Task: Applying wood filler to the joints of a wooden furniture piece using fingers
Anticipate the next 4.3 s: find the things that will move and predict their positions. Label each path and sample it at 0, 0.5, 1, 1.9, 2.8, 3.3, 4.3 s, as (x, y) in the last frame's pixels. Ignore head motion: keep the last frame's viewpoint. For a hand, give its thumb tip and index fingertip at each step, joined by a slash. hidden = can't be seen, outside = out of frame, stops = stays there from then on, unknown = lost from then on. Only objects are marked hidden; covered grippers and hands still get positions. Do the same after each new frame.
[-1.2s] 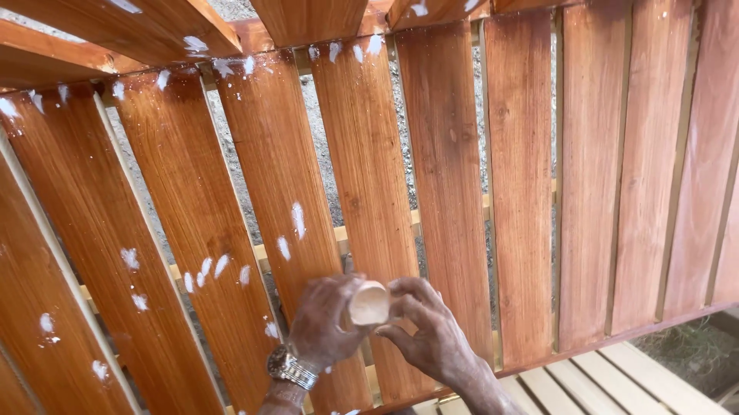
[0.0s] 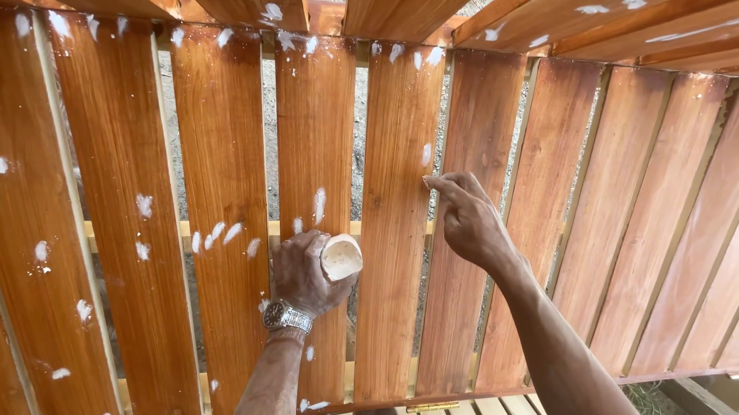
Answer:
small cup of wood filler: (341, 258) (341, 255) (341, 250) (338, 249) (340, 249) (336, 250) (337, 242)
left hand: (355, 261)/(327, 231) (357, 256)/(326, 229) (362, 256)/(327, 223) (355, 252)/(325, 223) (363, 252)/(327, 221) (359, 256)/(323, 223) (359, 249)/(324, 216)
right hand: (454, 203)/(427, 181) (452, 231)/(423, 202) (436, 243)/(415, 221) (446, 206)/(424, 187) (432, 265)/(403, 240) (442, 256)/(412, 230) (438, 268)/(410, 246)

